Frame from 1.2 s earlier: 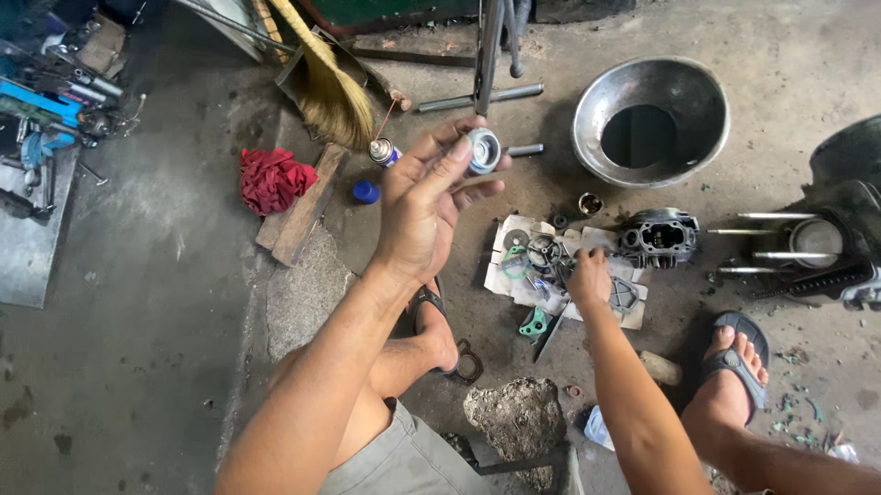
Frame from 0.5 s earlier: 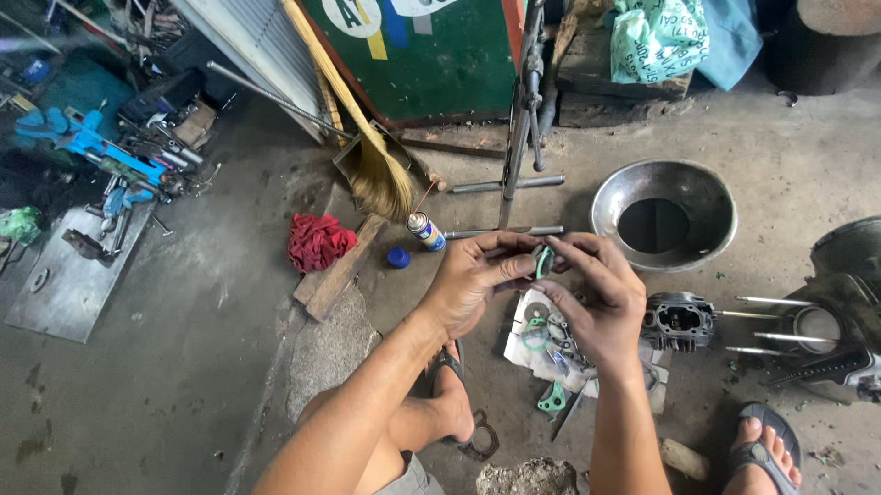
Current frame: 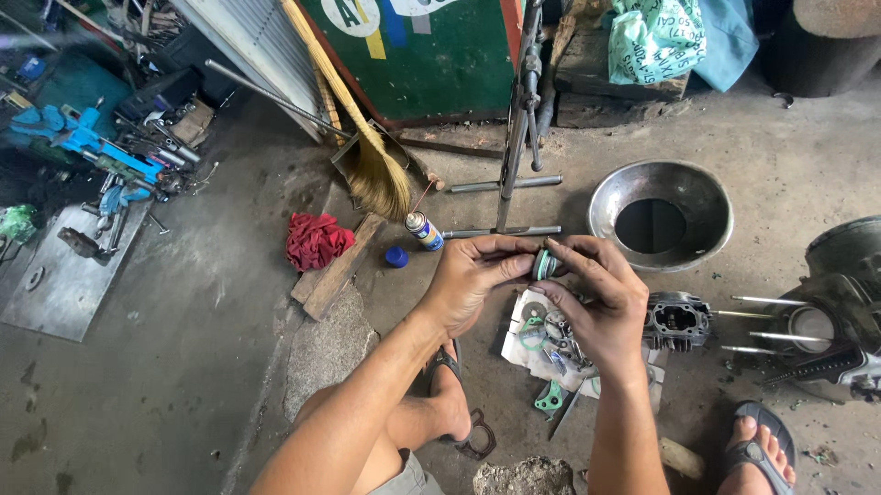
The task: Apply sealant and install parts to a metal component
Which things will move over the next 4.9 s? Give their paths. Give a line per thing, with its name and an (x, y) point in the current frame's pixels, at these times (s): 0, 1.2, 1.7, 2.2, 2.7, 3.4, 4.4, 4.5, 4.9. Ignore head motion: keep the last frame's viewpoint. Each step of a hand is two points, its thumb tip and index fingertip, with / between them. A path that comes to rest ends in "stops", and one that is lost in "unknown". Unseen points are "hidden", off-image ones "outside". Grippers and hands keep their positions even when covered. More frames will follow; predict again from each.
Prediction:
small round metal cap: (542, 264) (543, 264) (548, 256) (558, 273) (576, 268) hidden (602, 329) stops
green O-ring: (541, 264) (544, 263) (548, 256) (558, 277) (576, 267) hidden (602, 329) stops
small metal cap with green seal: hidden hidden hidden hidden (589, 360) (589, 360) (611, 355) (611, 339) hidden
large round ribbed metal cover: (598, 310) (598, 310) (598, 310) (598, 310) (598, 310) (598, 310) (598, 310) (598, 310) (573, 290)
left hand: (538, 260)/(535, 244) (528, 246)/(533, 239) (535, 274)/(541, 235) (545, 279)/(549, 269) (566, 272)/(558, 257) (547, 285)/(566, 265) (538, 287)/(546, 279) (537, 286)/(545, 277) (526, 284)/(532, 275)
right hand: (534, 281)/(553, 242) (565, 261)/(558, 262) (554, 263)/(554, 246) (564, 270)/(550, 253) (574, 275)/(590, 267) (589, 306)/(595, 297) (604, 357)/(616, 357) (607, 340)/(620, 341) (585, 326)/(592, 313)

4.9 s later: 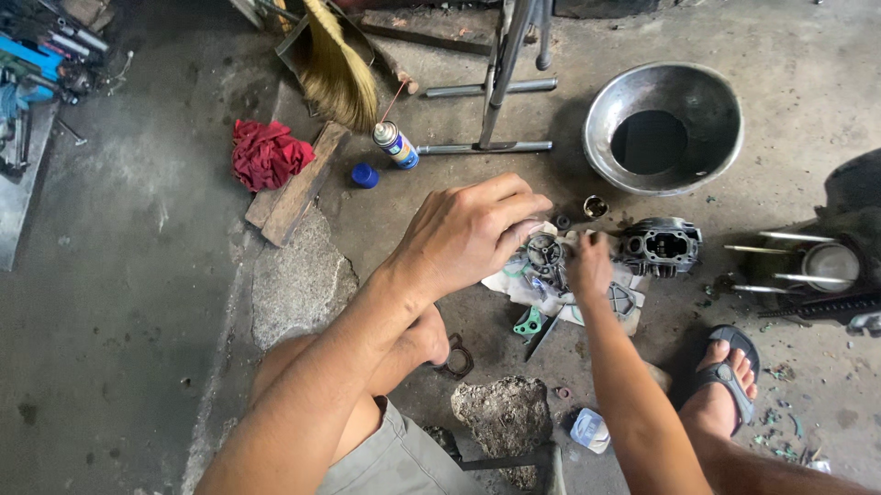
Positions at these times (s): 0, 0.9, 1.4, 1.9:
large round ribbed metal cover: (579, 231) (520, 177) (457, 176) (449, 179)
left hand: (535, 223)/(543, 211) (523, 185)/(496, 141) (482, 136)/(489, 132) (447, 125)/(521, 137)
right hand: (569, 252)/(578, 239) (527, 198)/(537, 185) (556, 211)/(554, 211) (536, 284)/(538, 275)

